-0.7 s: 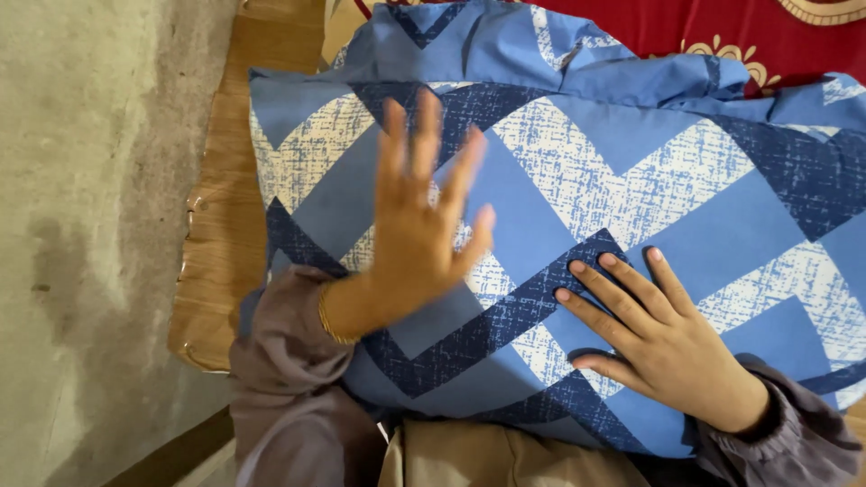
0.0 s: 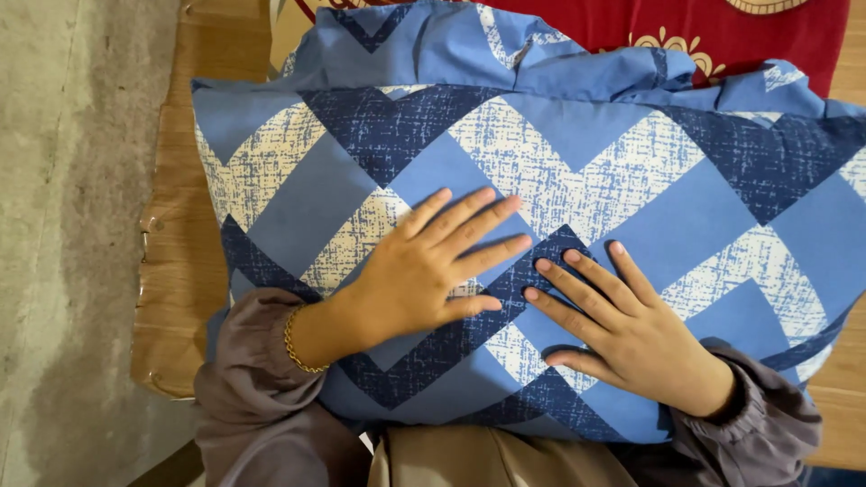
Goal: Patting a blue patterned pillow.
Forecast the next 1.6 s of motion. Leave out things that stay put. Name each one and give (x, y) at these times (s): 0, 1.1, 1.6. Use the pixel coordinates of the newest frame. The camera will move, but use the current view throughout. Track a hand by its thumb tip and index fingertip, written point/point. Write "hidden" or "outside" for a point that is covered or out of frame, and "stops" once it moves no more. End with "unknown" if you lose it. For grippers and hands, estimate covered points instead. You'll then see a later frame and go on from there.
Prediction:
left hand: (504, 310)/(528, 236) (474, 278)/(474, 177) (515, 361)/(546, 257)

